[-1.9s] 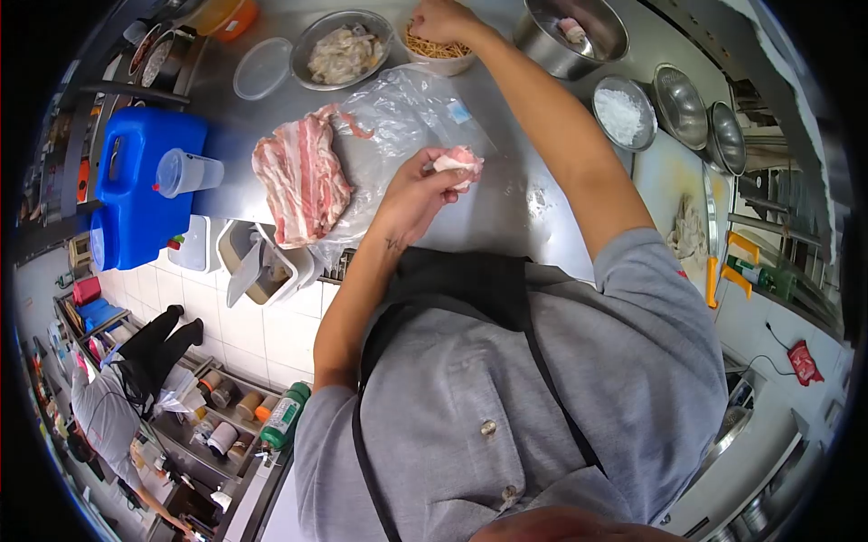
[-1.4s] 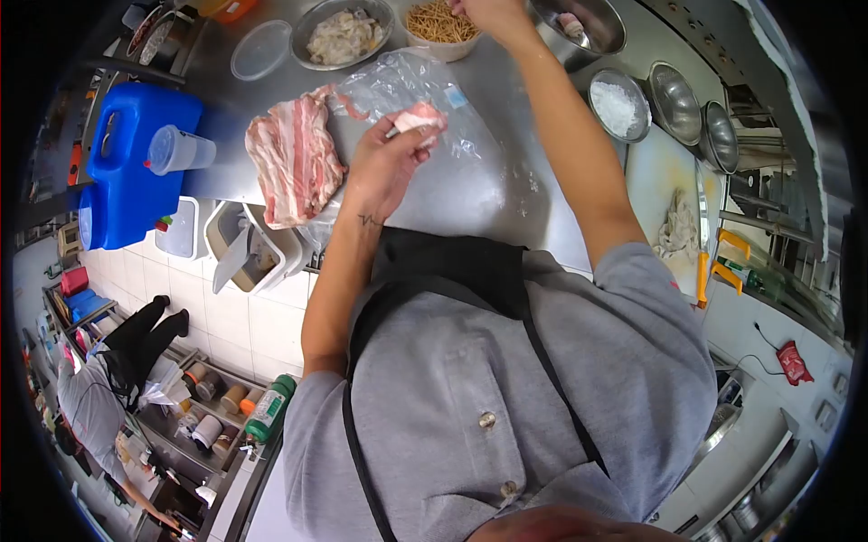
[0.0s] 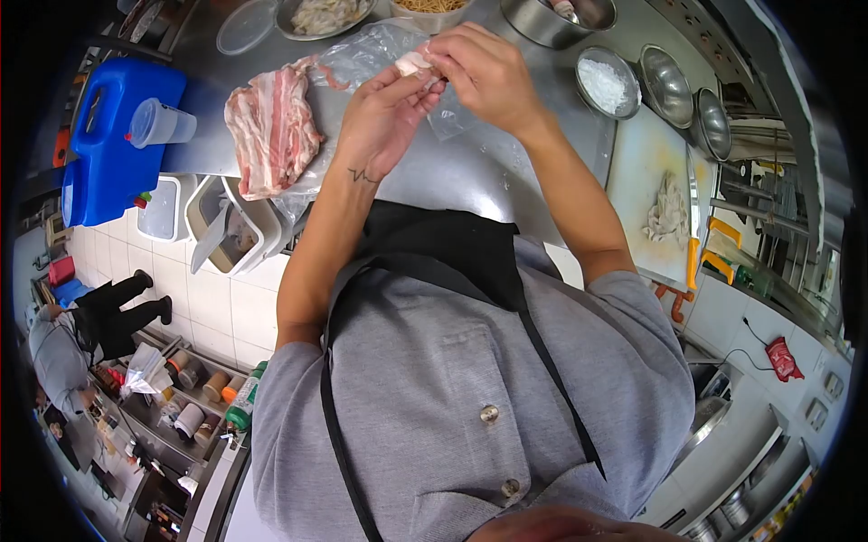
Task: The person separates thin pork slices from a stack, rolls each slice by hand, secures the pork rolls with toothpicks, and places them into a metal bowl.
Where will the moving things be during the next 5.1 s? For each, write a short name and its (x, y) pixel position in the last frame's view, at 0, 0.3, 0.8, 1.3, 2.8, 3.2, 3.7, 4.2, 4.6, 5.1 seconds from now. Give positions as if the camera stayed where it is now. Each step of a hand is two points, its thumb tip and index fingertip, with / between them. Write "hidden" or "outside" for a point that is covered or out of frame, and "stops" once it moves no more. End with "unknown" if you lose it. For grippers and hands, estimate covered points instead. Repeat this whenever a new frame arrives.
rolled pork slice: (415, 65) (420, 64) outside hidden hidden hidden hidden hidden hidden hidden
stack of raw pork slices: (273, 130) (273, 130) (273, 130) (273, 131) (281, 128) (285, 127) (294, 122) (305, 127) (307, 126) (308, 107)
clear plastic bag: (355, 65) (355, 65) (355, 65) (346, 116) (348, 125) stops
thin raw pork slice: hidden hidden hidden hidden (269, 117) (273, 119) (283, 115) (300, 118) (300, 115) (313, 144)
left hand: (420, 74)/(431, 61) (430, 74)/(435, 57) outside (236, 122)/(235, 113) (258, 181)/(245, 179) (260, 180)/(246, 178) (271, 174)/(259, 178) (279, 73)/(263, 65) (289, 69)/(279, 59) (269, 79)/(254, 70)
right hand: (435, 58)/(431, 49) (442, 62)/(438, 55) (576, 75)/(586, 60) (384, 94)/(376, 85) (286, 75)/(277, 74) (294, 75)/(286, 78) (295, 69)/(285, 70) (303, 86)/(298, 78) (311, 80)/(297, 82) (382, 127)/(338, 132)

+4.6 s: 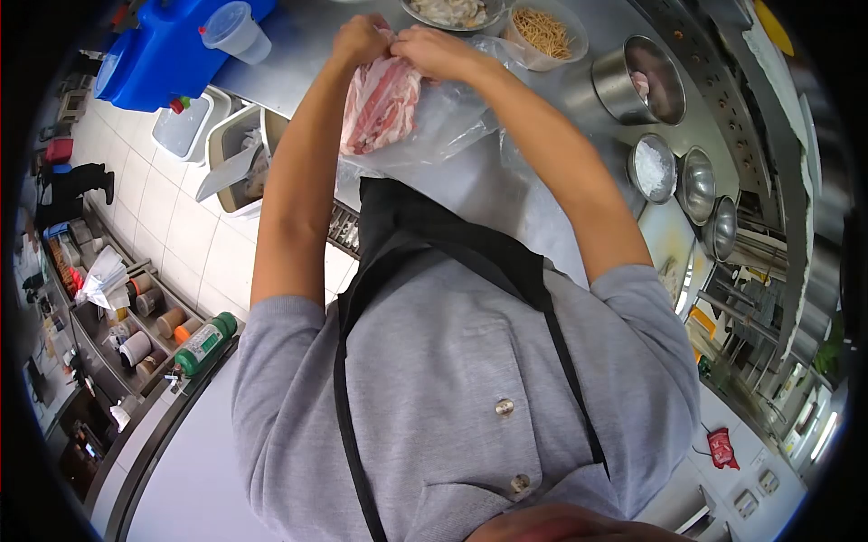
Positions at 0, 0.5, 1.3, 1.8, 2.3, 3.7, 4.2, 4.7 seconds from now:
stack of raw pork slices: (381, 102) (384, 83) (382, 71) (382, 71) (382, 71) (382, 71) (380, 71) (381, 82)
clear plastic bag: (452, 119) (452, 119) (452, 119) (452, 119) (452, 119) (452, 119) (431, 136) (467, 121)
thin raw pork slice: (387, 89) (431, 133) (633, 196) (630, 147) (594, 179) (582, 168) (583, 180) (583, 180)
left hand: (388, 40)/(381, 25) (361, 40)/(350, 24) (475, 60)/(466, 28) (577, 131)/(578, 129) (559, 130)/(571, 123) (570, 167)/(582, 138) (325, 61)/(308, 56) (327, 50)/(315, 44)
right hand: (412, 62)/(396, 57) (488, 143)/(453, 130) (641, 158)/(636, 151) (666, 145)/(659, 144) (579, 220)/(573, 205) (547, 212)/(551, 203) (461, 92)/(456, 82) (348, 41)/(331, 41)

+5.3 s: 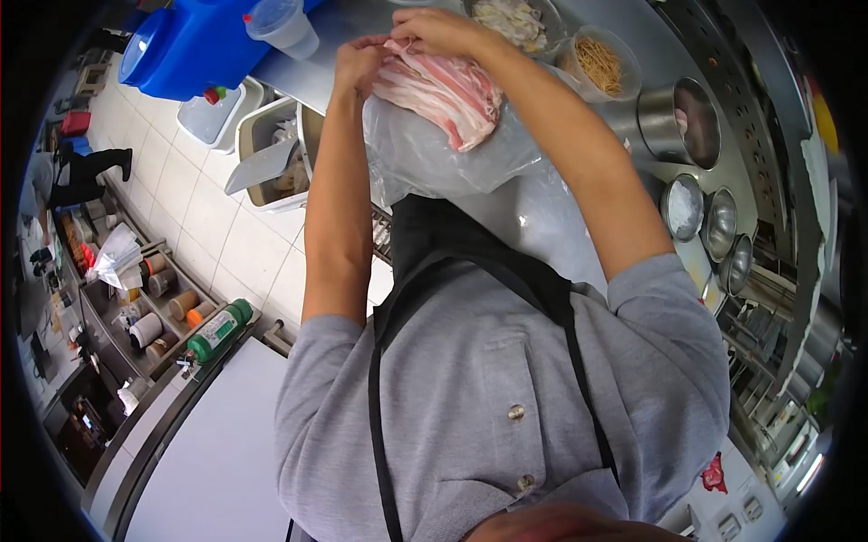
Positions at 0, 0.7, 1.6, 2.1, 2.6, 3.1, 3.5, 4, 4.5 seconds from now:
thin raw pork slice: (437, 77) (498, 85) (613, 155) (598, 155) (572, 136) (617, 149) (649, 182) (667, 203) (619, 194)
left hand: (390, 49)/(393, 40) (424, 89)/(432, 80) (428, 90)/(430, 80) (506, 131)/(497, 116) (491, 132)/(481, 137) (602, 176)/(597, 138) unknown
right hand: (416, 45)/(404, 41) (524, 75)/(521, 68) (647, 150)/(652, 150) (624, 146)/(623, 136) (593, 104)/(592, 101) (648, 138)/(644, 124) unknown

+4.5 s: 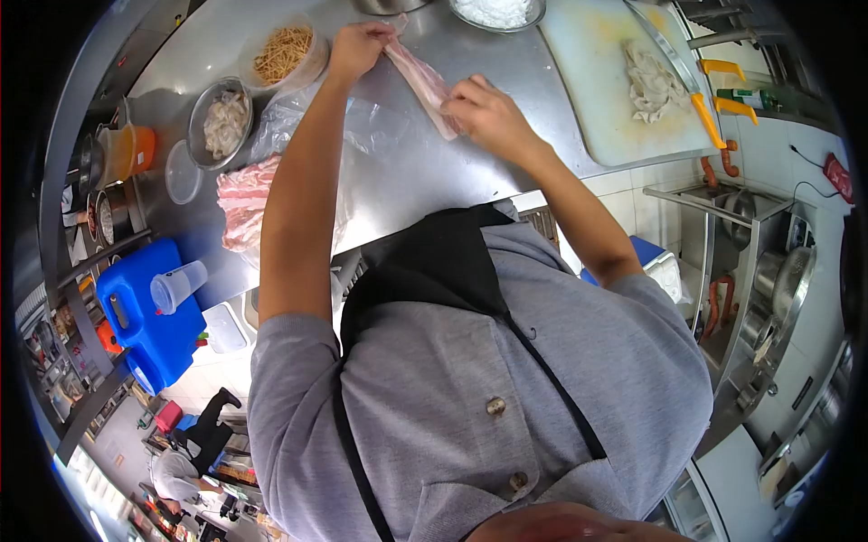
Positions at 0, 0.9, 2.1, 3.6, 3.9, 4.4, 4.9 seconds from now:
thin raw pork slice: (422, 79) (422, 80) (438, 100) (430, 95) (422, 81) stops
left hand: (390, 35)/(391, 31) (384, 36)/(383, 31) (439, 91)/(455, 76) (409, 92)/(422, 85) (411, 112)/(437, 96) (404, 114)/(433, 85) (393, 34)/(393, 26)
right hand: (461, 119)/(449, 111) (459, 137)/(450, 131) (455, 113)/(469, 101) (470, 147)/(456, 130) (468, 145)/(447, 126) (459, 146)/(448, 124) (457, 152)/(449, 127)

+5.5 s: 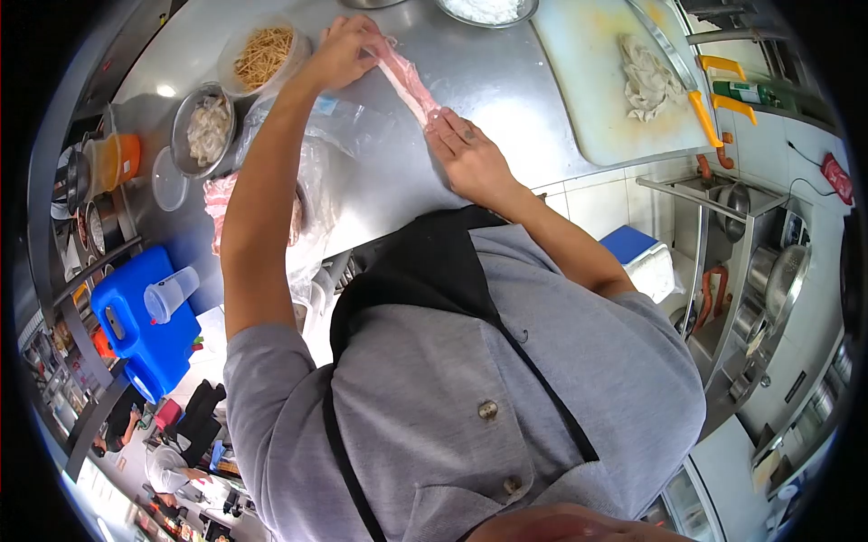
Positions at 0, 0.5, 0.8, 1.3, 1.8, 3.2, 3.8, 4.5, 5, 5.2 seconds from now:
thin raw pork slice: (408, 81) (409, 83) (412, 86) (409, 86) (431, 117) (414, 90) stops
raw peeled shrimp: hidden hidden hidden hidden hidden outside outside outside (472, 10) (470, 18)
left hand: (373, 57)/(378, 51) (398, 38)/(390, 33) (389, 79)/(397, 70) (395, 119)/(425, 94) (399, 143)/(418, 120) (297, 146)/(289, 128) (314, 85)/(299, 63) (320, 121)/(303, 100) (347, 128)/(334, 108) (365, 130)/(354, 111)
right hand: (449, 155)/(434, 128) (447, 155)/(435, 130) (446, 156)/(436, 130) (467, 166)/(451, 145) (310, 77)/(286, 73) outside outside outside outside (484, 27)/(476, 14)

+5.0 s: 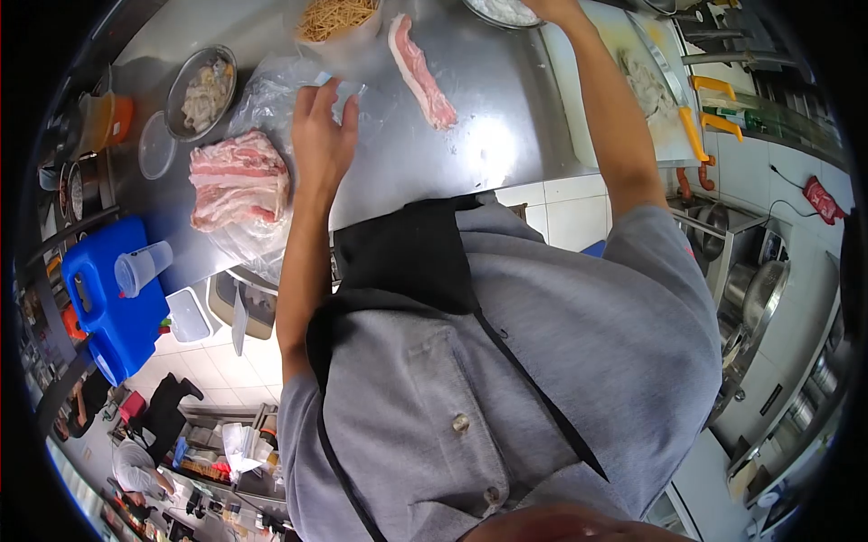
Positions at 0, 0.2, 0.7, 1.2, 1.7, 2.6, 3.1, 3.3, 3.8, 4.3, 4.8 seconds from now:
thin raw pork slice: (420, 76) (420, 76) (418, 71) (418, 69) (414, 63) (408, 58) (411, 60) stops
raw peeled shrimp: (486, 7) (484, 13) (442, 113) (439, 105) (430, 103) (429, 90) (439, 84) hidden hidden hidden hidden
left hand: (352, 100)/(342, 78) (369, 104)/(361, 84) (430, 128)/(433, 110) (431, 114)/(434, 98) (431, 107)/(432, 94) (419, 97)/(420, 89) (432, 99)/(430, 84) (430, 98)/(426, 81) (429, 101)/(426, 83) (427, 101)/(425, 87) (420, 108)/(431, 84)
right hand: outside (496, 23)/(490, 10) (459, 108)/(448, 105) (454, 127)/(453, 119) (447, 101)/(438, 93) (438, 87)/(433, 83) (444, 79)/(435, 72) (445, 100)/(430, 89) (444, 106)/(431, 90) (445, 104)/(431, 93) (433, 97)/(424, 78)

